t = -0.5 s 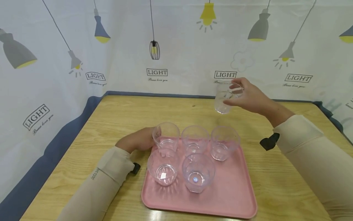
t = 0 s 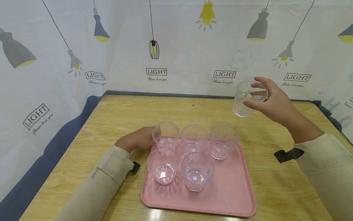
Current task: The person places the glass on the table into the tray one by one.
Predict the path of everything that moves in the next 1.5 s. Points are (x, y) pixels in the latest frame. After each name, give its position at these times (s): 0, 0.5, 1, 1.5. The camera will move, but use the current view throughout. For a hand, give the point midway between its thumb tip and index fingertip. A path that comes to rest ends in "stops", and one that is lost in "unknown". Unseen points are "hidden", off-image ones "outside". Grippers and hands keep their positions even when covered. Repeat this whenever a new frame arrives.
clear plastic glass: (248, 99) (261, 115) (261, 140) (252, 160)
right hand: (246, 90) (259, 106) (257, 131) (245, 151)

